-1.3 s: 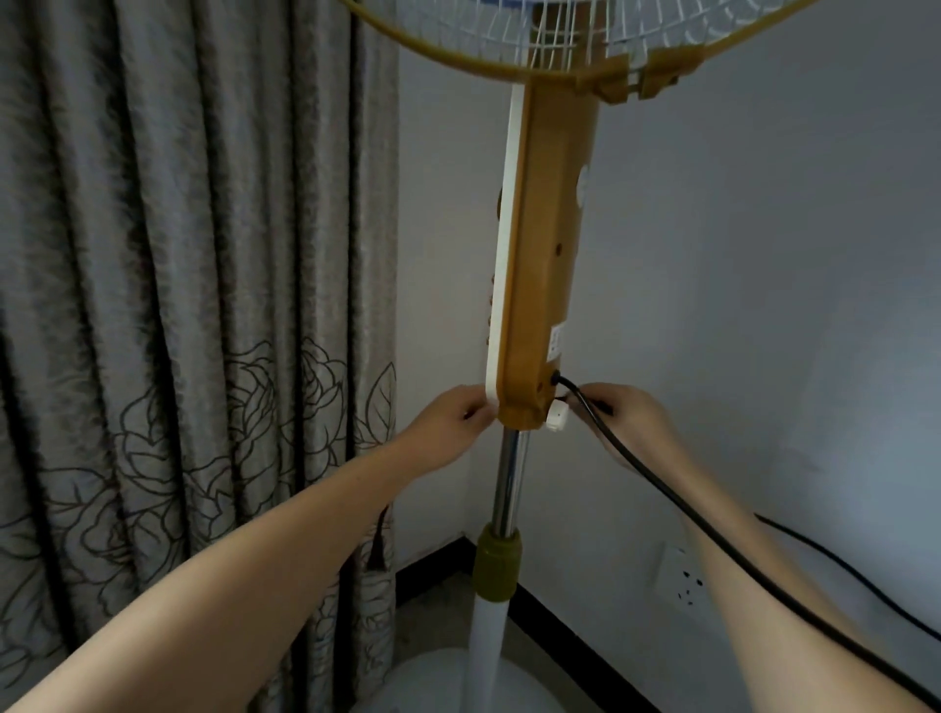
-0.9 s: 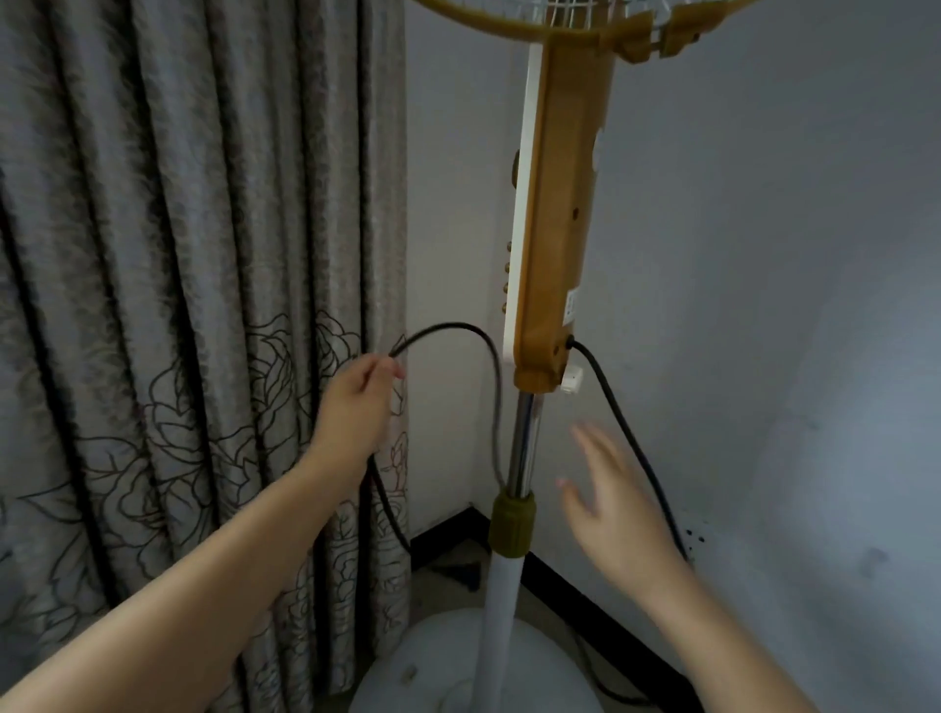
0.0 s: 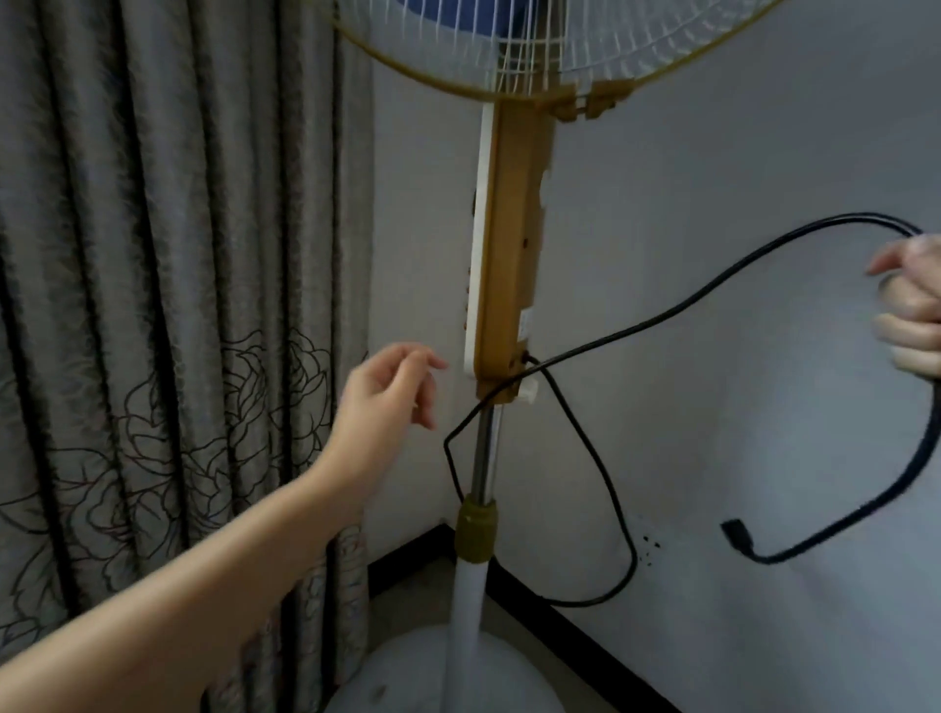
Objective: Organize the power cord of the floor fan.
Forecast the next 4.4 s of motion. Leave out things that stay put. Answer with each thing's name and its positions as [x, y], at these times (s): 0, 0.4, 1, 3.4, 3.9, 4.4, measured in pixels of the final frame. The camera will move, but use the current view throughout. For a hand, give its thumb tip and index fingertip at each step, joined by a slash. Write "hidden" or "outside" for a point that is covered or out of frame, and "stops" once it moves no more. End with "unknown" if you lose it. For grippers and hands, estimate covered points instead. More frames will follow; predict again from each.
black power cord: [617, 335] [575, 319] [530, 375] hidden hidden hidden
left hand: [418, 352]/[447, 368] [488, 262]/[505, 267] [473, 210]/[488, 218] unknown
right hand: [920, 249]/[825, 284] [732, 203]/[706, 218] [572, 179]/[564, 185] unknown

